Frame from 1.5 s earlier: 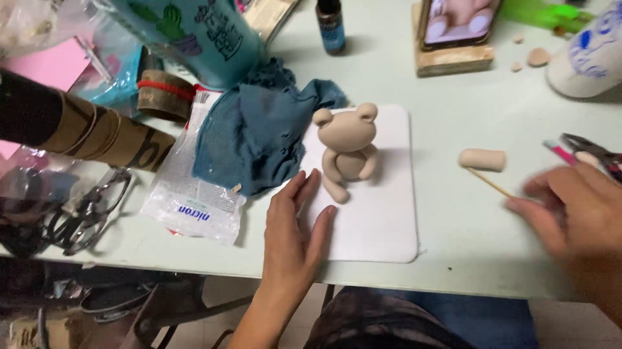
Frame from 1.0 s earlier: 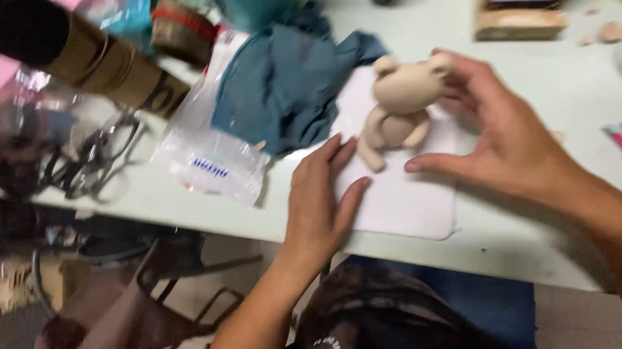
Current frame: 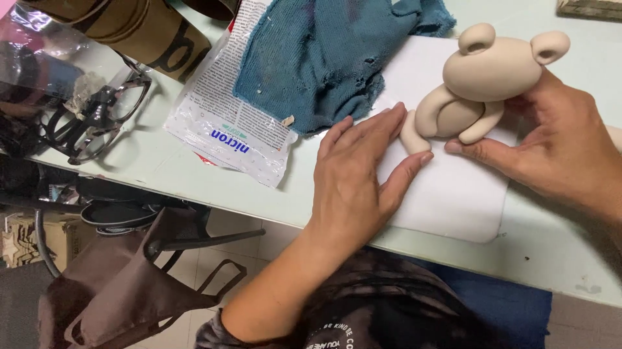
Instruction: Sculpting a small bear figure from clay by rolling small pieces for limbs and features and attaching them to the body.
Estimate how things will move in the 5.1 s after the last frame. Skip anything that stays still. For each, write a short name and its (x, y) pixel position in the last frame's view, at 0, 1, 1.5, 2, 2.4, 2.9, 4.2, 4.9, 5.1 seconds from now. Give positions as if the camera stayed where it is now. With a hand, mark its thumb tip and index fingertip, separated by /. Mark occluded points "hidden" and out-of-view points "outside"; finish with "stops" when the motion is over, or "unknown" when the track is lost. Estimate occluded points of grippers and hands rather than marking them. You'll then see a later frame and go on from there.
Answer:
beige clay limb piece: (412, 136) (412, 137) (409, 130) (412, 133) (406, 129) (407, 200) (432, 234) (466, 249) (448, 273)
left hand: (426, 157)/(403, 110) (428, 155)/(409, 102) (419, 146)/(407, 111) (417, 152)/(407, 130) (401, 150)/(396, 122) (403, 247)/(398, 184) (410, 252)/(427, 223) (408, 299)/(415, 209) outside/(406, 231)
right hand: (453, 151)/(472, 75) (453, 146)/(462, 89) (453, 142)/(467, 95) (463, 153)/(502, 67) (478, 191)/(490, 169) (416, 202)/(405, 171) (434, 259)/(447, 244) (437, 266)/(499, 186) (438, 309)/(520, 204)

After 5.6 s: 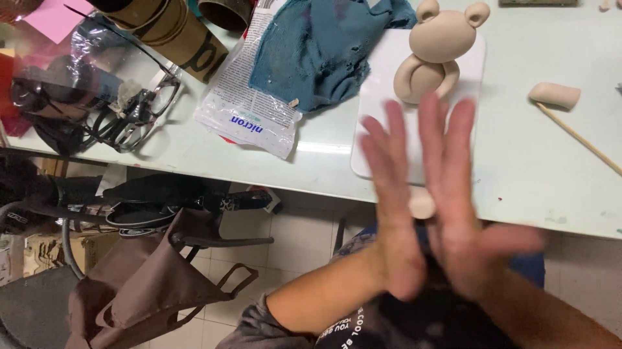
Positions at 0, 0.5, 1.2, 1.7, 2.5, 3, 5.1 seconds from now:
beige clay limb piece: (421, 204) (501, 207) (461, 208) (495, 216) (467, 200) (466, 203) (474, 205)
left hand: (401, 303)/(369, 140) (472, 346)/(441, 187) (482, 274)/(438, 148) (483, 227)/(487, 194) (461, 207)/(463, 177) (458, 204)/(465, 180) (469, 205)/(464, 186)
right hand: (464, 238)/(491, 94) outside outside/(618, 23) outside/(565, 81) (464, 214)/(482, 197) (609, 207)/(584, 236) unknown

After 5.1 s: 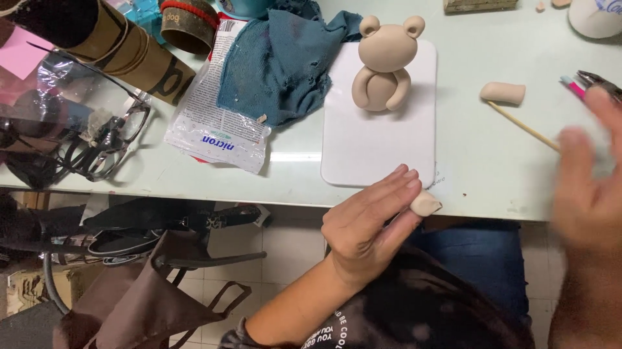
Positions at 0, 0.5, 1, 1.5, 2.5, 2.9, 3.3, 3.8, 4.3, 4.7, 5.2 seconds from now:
beige clay limb piece: (425, 204) (434, 212) (436, 215) (437, 214) (492, 159) (486, 157) (486, 159) (497, 191) (497, 210) (508, 227) (526, 243)
left hand: (422, 204)/(413, 187) (429, 216)/(422, 198) (434, 220)/(420, 202) (430, 226)/(426, 201) (404, 225)/(412, 214) (400, 220)/(406, 210) (400, 211)/(403, 210) (420, 208)/(416, 163) (489, 222)/(501, 192) (529, 328)/(504, 182) outside/(505, 182)

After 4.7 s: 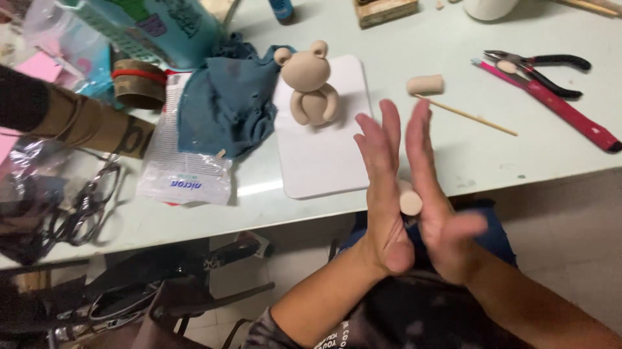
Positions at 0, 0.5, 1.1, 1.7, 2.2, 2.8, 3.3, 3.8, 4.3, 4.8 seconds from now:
beige clay limb piece: (409, 200) (424, 210) (387, 214) (448, 195) (438, 198) (447, 197) (457, 195) (442, 192) (392, 208) (382, 211)
left hand: (451, 284)/(412, 162) (464, 314)/(413, 162) (370, 263)/(351, 118) (456, 240)/(432, 170) (453, 218)/(429, 176) (435, 213)/(428, 188) (465, 240)/(441, 168) (452, 329)/(409, 169) (371, 253)/(362, 122) (291, 250)/(321, 108)
right hand: (489, 222)/(420, 104) (505, 263)/(436, 107) (470, 273)/(408, 138) (570, 149)/(503, 30) (546, 166)/(465, 89) (436, 201)/(430, 169) (515, 126)/(441, 65) (519, 189)/(460, 41) (403, 314)/(398, 167) (363, 313)/(452, 125)

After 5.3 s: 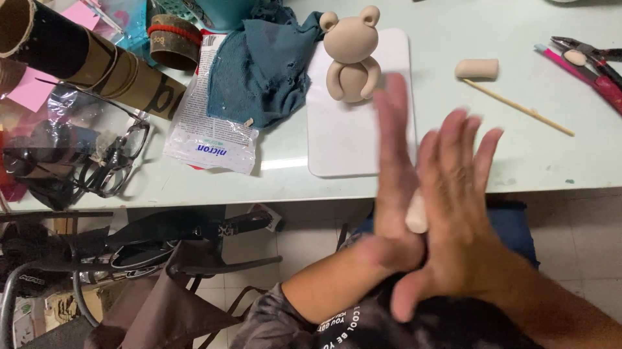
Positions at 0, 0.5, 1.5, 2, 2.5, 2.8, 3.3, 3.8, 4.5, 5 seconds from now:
beige clay limb piece: (417, 212) (437, 197) (424, 201) (429, 211) (440, 212) (440, 213) (454, 217) (455, 221) (452, 225) (474, 201)
left hand: (339, 241)/(374, 94) (353, 176)/(440, 116) (363, 146)/(432, 108) (366, 140)/(436, 111) (429, 158)/(469, 163) (411, 155)/(455, 178) (424, 177)/(457, 210) (438, 179)/(456, 215) (427, 178)/(455, 206) (452, 201)/(478, 187)
right hand: (405, 323)/(439, 140) (420, 275)/(511, 91) (425, 215)/(418, 223) (426, 224)/(424, 204) (419, 242)/(440, 197) (423, 242)/(446, 210) (437, 239)/(472, 215) (450, 240)/(475, 222) (456, 244)/(460, 208) (474, 218)/(481, 180)

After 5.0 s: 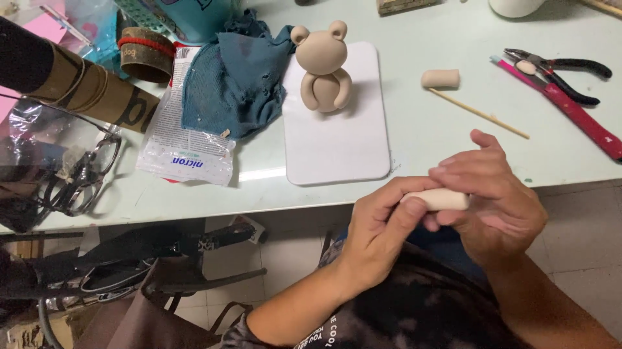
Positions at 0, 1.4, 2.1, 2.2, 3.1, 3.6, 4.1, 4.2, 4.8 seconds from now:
beige clay limb piece: (436, 201) (439, 190) (434, 203) (432, 203) (424, 201) (428, 212) (433, 177) (433, 181) (421, 196)
left hand: (415, 201)/(439, 187) (417, 199)/(410, 170) (416, 178)/(423, 182) (418, 177)/(426, 181) (414, 191)/(405, 177) (418, 202)/(388, 180) (426, 212)/(411, 173) (426, 209)/(414, 176) (421, 209)/(409, 185)
right hand: (437, 216)/(442, 181) (439, 201)/(463, 181) (423, 236)/(440, 212) (420, 235)/(438, 215) (508, 228)/(450, 152) (434, 221)/(415, 195) (449, 173)/(432, 148) (453, 171)/(432, 153) (436, 180)/(420, 179)

